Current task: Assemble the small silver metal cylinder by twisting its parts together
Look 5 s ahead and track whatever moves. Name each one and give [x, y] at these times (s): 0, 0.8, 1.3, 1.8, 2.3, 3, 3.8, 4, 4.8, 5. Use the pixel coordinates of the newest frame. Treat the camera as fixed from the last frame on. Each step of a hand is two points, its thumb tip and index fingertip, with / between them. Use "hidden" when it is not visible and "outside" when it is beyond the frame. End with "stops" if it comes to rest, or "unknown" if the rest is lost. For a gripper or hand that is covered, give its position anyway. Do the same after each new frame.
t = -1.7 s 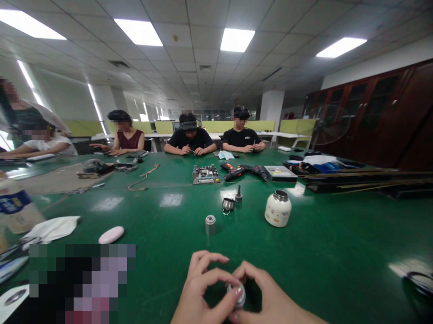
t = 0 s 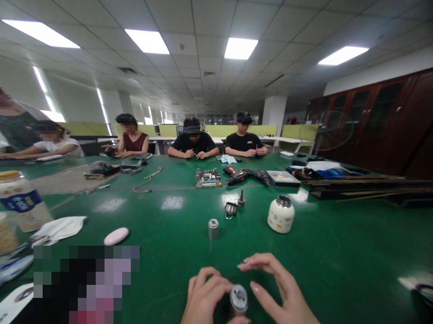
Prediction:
left hand: [248, 318]/[238, 292] [249, 317]/[239, 292] outside/[241, 291] [239, 294]/[242, 289] [226, 271]/[229, 265] [245, 310]/[243, 278] outside/[243, 298] outside/[243, 296] outside/[246, 294] outside/[245, 290]
right hand: [253, 285]/[246, 272] [243, 277]/[248, 280] [239, 298]/[246, 292] outside/[237, 297] outside/[239, 297] [255, 305]/[243, 269] [251, 257]/[248, 256] [252, 261]/[247, 256] [242, 296]/[231, 293] [244, 300]/[232, 296]

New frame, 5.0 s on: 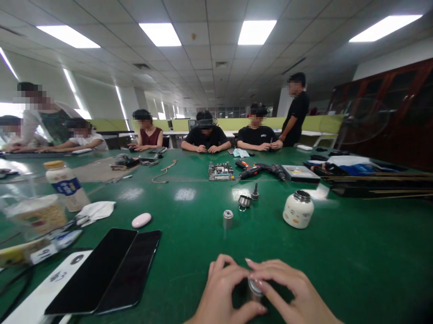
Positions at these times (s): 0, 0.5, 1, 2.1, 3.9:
left hand: [265, 322]/[260, 277] [194, 239]/[193, 221] [256, 290]/[257, 274] [258, 282]/[263, 280] unknown
right hand: [259, 286]/[248, 281] [260, 287]/[247, 278] [254, 303]/[248, 277] [252, 308]/[245, 277] [261, 285]/[261, 271]

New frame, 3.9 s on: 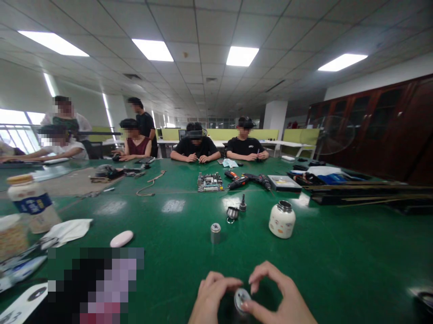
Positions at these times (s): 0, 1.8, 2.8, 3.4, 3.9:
right hand: [247, 303]/[247, 288] [257, 311]/[244, 299] [250, 277]/[248, 277] [249, 316]/[244, 283] outside/[247, 307]

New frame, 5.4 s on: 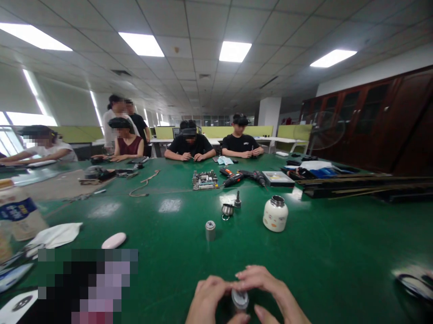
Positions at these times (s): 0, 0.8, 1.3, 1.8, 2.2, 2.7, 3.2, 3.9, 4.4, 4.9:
left hand: [243, 321]/[239, 294] [243, 320]/[238, 296] [242, 318]/[239, 298] [242, 318]/[239, 299] [243, 323]/[239, 293] [237, 285]/[240, 282] [236, 281]/[240, 273] [246, 315]/[234, 265] [250, 321]/[246, 292] [251, 320]/[243, 293]
right hand: [259, 305]/[245, 291] [251, 264]/[251, 263] [241, 291]/[242, 299] [242, 289]/[243, 296] [240, 292]/[243, 300] [239, 320]/[237, 299] [240, 322]/[238, 298] [255, 313]/[240, 276] [244, 279]/[245, 281] [250, 257]/[259, 260]

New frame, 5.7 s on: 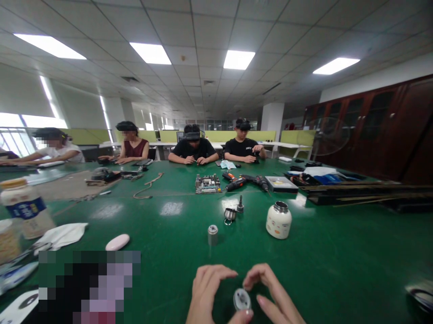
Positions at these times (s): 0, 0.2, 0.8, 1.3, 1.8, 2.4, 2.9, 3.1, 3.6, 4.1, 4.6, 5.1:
left hand: [243, 313]/[236, 278] [238, 295]/[241, 290] [235, 287]/[238, 283] [248, 319]/[234, 273] outside/[237, 297] [249, 323]/[237, 300] [248, 321]/[236, 293] [243, 314]/[234, 281] [219, 268]/[222, 264] [237, 296]/[240, 292] outside/[238, 281] outside/[245, 297]
right hand: [255, 293]/[248, 283] outside/[233, 295] outside/[235, 302] [253, 319]/[241, 281] [245, 298]/[242, 291] [250, 266]/[253, 266] [244, 314]/[245, 287] outside/[240, 282] outside/[238, 303] outside/[239, 304] [254, 314]/[240, 283] [242, 288]/[237, 290]

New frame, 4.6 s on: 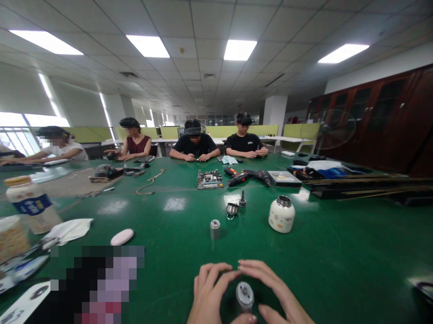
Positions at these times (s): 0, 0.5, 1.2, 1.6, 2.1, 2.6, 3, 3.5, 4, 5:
left hand: [250, 323]/[241, 274] [254, 323]/[248, 289] [254, 323]/[248, 288] outside/[245, 286] [243, 292]/[248, 288] [217, 262]/[219, 259] [244, 289]/[245, 285] [245, 295]/[247, 279] [252, 323]/[245, 292] outside/[244, 293]
right hand: [257, 306]/[243, 276] [245, 281]/[240, 283] [248, 276]/[240, 272] [246, 287]/[249, 289] [247, 315]/[240, 297] [246, 321]/[237, 291] [244, 317]/[242, 296] [250, 320]/[241, 292] [262, 292]/[255, 284] [250, 272]/[249, 272]

